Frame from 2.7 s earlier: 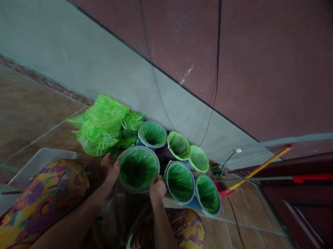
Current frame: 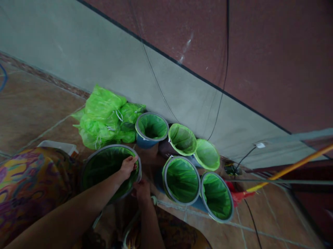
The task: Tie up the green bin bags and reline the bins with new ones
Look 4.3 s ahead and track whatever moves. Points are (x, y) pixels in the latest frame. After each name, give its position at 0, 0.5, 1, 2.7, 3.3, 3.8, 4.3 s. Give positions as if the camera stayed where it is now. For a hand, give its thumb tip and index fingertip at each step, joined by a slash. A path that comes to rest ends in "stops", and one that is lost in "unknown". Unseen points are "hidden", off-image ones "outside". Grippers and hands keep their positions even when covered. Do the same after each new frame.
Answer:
large grey-rimmed bin with green liner: (111, 174) (110, 174) (110, 174) (126, 172) (126, 173) (127, 174) (124, 176)
left hand: (140, 156)/(135, 162) (132, 163)/(129, 167) (137, 172)/(135, 177) unknown

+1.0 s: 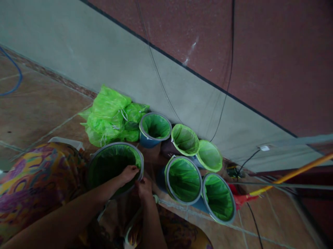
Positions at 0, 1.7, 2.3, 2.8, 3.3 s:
large grey-rimmed bin with green liner: (115, 171) (130, 170) (129, 171) (130, 171) (127, 173)

